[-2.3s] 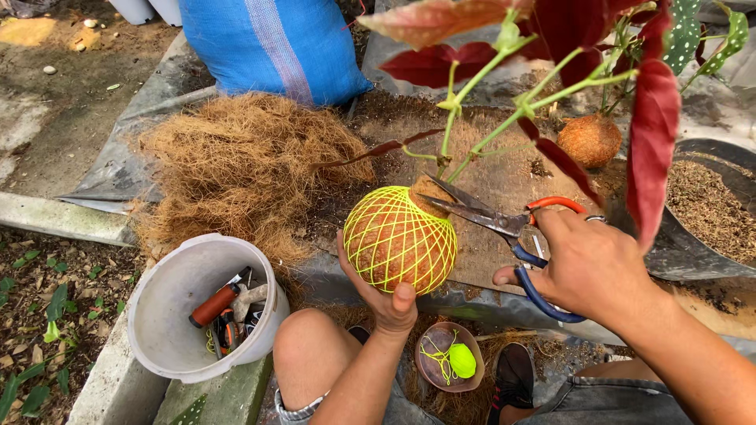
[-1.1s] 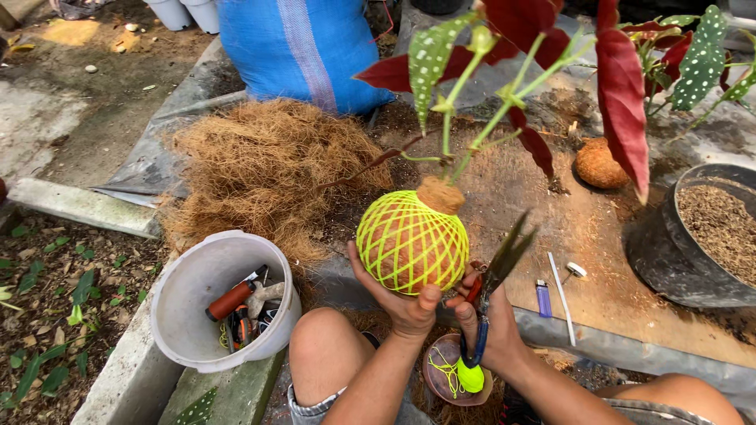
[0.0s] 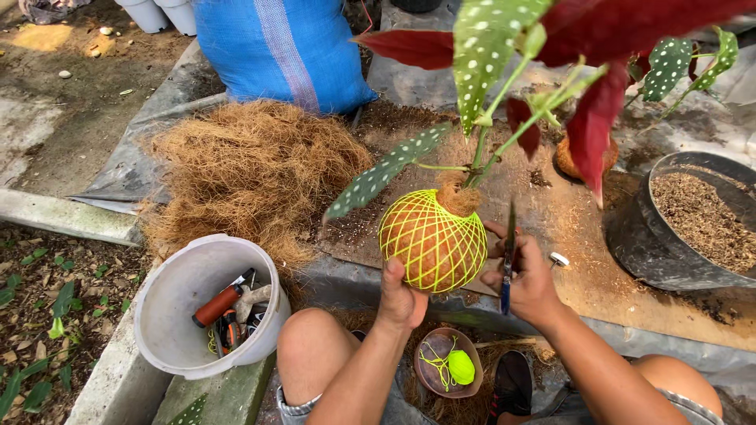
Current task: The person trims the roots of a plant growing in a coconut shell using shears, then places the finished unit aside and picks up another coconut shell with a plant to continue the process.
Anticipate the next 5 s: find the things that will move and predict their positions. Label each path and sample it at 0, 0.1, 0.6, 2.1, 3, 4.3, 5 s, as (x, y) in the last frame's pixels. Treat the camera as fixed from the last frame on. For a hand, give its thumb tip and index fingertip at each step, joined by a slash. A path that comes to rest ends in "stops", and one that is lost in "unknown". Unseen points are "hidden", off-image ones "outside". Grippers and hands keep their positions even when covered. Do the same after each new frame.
begonia in a coconut fiber ball with yellow netting: (432, 240) (424, 237) (411, 232) (423, 241) (425, 244) (414, 232) (462, 245)
shears with orange and blue handles: (508, 262) (513, 256) (546, 242) (542, 233) (532, 229) (534, 284) (515, 232)
left hand: (392, 265)/(415, 223) (395, 270)/(396, 219) (376, 261)/(389, 216) (369, 252)/(403, 222) (373, 252)/(410, 224) (394, 273)/(379, 224) (397, 241)/(439, 226)
right hand: (481, 278)/(500, 244) (490, 278)/(511, 252) (533, 281)/(568, 246) (535, 273)/(574, 230) (523, 270)/(564, 227) (505, 293)/(497, 270) (504, 220)/(467, 215)

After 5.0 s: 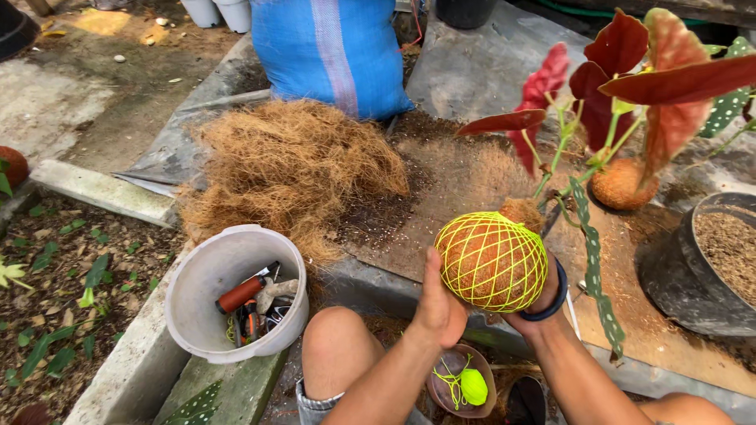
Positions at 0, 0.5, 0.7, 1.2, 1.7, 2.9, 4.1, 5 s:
begonia in a coconut fiber ball with yellow netting: (490, 261) (480, 264) (461, 254) (460, 260) (470, 266) (456, 260) (454, 259) (442, 257)
shears with orange and blue handles: (547, 254) (548, 250) (535, 260) (566, 285) (564, 277) (553, 306) (525, 271) (534, 273)
left hand: (427, 250)/(467, 239) (425, 257)/(462, 244) (404, 246)/(449, 235) (403, 245)/(446, 237) (411, 249)/(454, 240) (408, 266)/(441, 242) (423, 279)/(421, 226) (417, 288)/(397, 217)
right hand: (537, 240)/(497, 232) (533, 252)/(514, 256) (531, 297)/(541, 297) (551, 309)/(580, 274) (556, 303)/(584, 271) (540, 323)/(571, 295) (501, 302)/(538, 273) (516, 309)/(548, 266)

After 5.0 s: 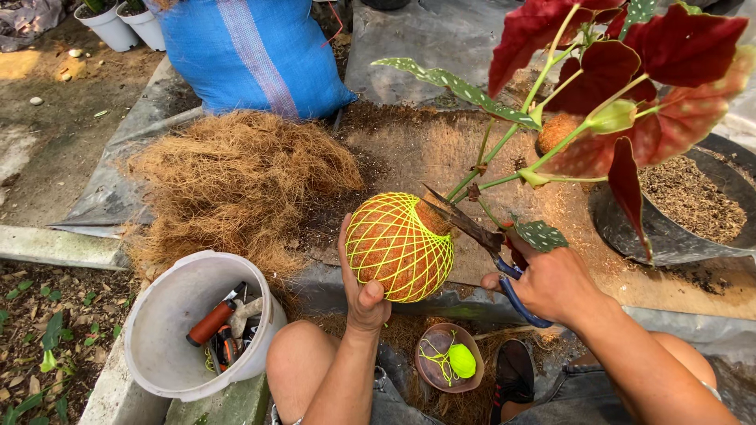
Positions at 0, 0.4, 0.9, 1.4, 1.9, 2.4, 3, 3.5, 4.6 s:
begonia in a coconut fiber ball with yellow netting: (399, 247) (399, 245) (392, 244) (387, 234) (404, 245) (391, 237) (392, 238) (397, 240) (384, 233)
shears with orange and blue handles: (494, 243) (492, 236) (481, 237) (449, 276) (468, 255) (513, 234) (514, 234) (506, 240) (500, 259)
left hand: (375, 283)/(351, 214) (376, 283)/(349, 216) (373, 285)/(339, 219) (386, 274)/(331, 230) (342, 253)/(389, 224) (365, 271)/(358, 221) (367, 270)/(351, 216) (373, 274)/(355, 217) (371, 263)/(333, 224)
right hand: (483, 281)/(507, 232) (482, 277)/(505, 230) (473, 273)/(496, 240) (428, 295)/(452, 264) (442, 286)/(453, 235) (503, 273)/(526, 226) (505, 274)/(532, 228) (494, 278)/(518, 236) (478, 282)/(505, 255)

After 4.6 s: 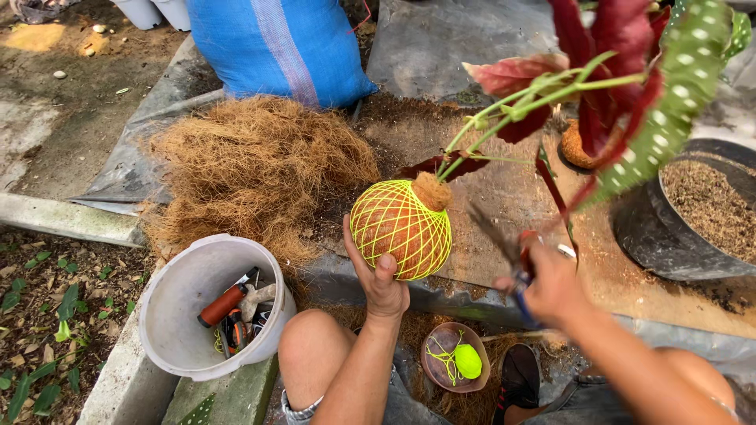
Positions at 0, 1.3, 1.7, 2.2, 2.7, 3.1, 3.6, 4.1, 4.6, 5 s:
begonia in a coconut fiber ball with yellow netting: (400, 229) (400, 227) (399, 227) (398, 226) (401, 228) (402, 228) (403, 231) (400, 232) (383, 218) (437, 191)
shears with orange and blue handles: (515, 262) (536, 243) (533, 228) (532, 223) (528, 226) (536, 227) (533, 240) (526, 245) (520, 257) (522, 245)
left hand: (387, 259)/(349, 216) (381, 254)/(355, 209) (389, 257)/(352, 209) (397, 255)/(348, 212) (399, 257)/(352, 211) (411, 260)/(349, 214) (409, 266)/(351, 216) (402, 270)/(344, 220) (346, 249)/(366, 214) (399, 217)/(417, 190)
right hand: (490, 284)/(520, 258) (527, 278)/(550, 259) (522, 263)/(554, 233) (525, 256)/(562, 223) (523, 257)/(555, 222) (528, 260)/(566, 234) (521, 263)/(557, 263) (514, 274)/(555, 266) (510, 268)/(533, 269) (506, 241)/(530, 235)

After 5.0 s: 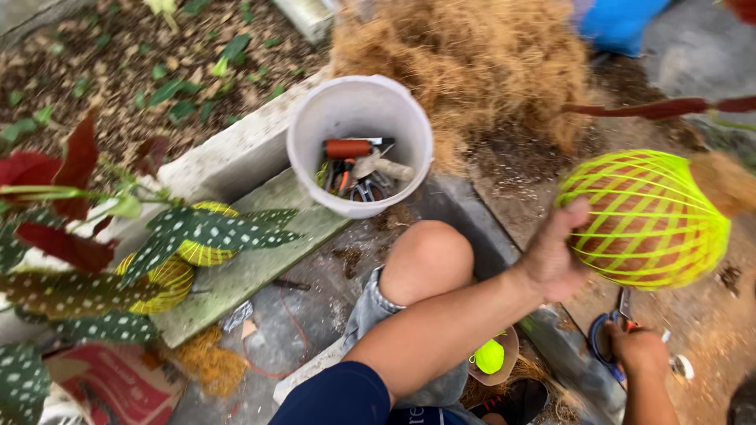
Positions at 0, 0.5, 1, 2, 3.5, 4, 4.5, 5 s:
begonia in a coconut fiber ball with yellow netting: (644, 220) (678, 273) (607, 249) (568, 263) (603, 269) (625, 254) (547, 180) (258, 50)
left hand: (580, 211)/(611, 199) (623, 232)/(609, 209) (582, 197)/(608, 215) (539, 221)/(556, 226) (591, 232)/(600, 207) (693, 277)/(640, 181) (580, 140)/(530, 89) outside
right hand: (607, 302)/(631, 317) outside/(713, 243) (711, 279)/(666, 249) (672, 280)/(665, 268) (661, 301)/(626, 255) (657, 289)/(631, 235) (619, 233)/(584, 166) (493, 243)/(499, 210)

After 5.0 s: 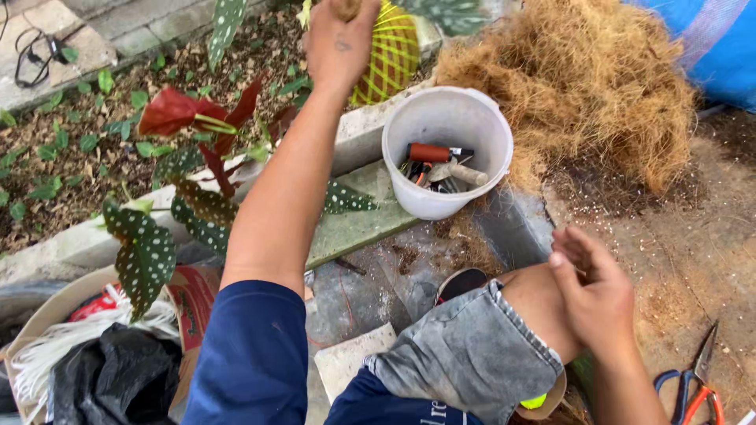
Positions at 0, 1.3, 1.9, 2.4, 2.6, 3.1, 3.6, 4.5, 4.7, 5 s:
begonia in a coconut fiber ball with yellow netting: (376, 53) (330, 121) (331, 117) (327, 116) (323, 106) (330, 121) (329, 119) (325, 121) (322, 114) (327, 126)
left hand: (374, 1)/(354, 5) (333, 94)/(309, 91) (346, 99)/(304, 94) (327, 92)/(311, 93) (324, 87)/(307, 85) (333, 102)/(310, 96) (334, 101)/(306, 93) (322, 95)/(307, 96) (319, 92)/(305, 93) (327, 104)/(299, 97)
right hand: (555, 258)/(567, 228) (520, 297)/(536, 260) (521, 303)/(537, 265) (520, 309)/(539, 266) (520, 308)/(540, 263) (518, 301)/(539, 256) (519, 301)/(540, 260) (517, 300)/(539, 258) (514, 295)/(535, 252) (513, 292)/(534, 249)

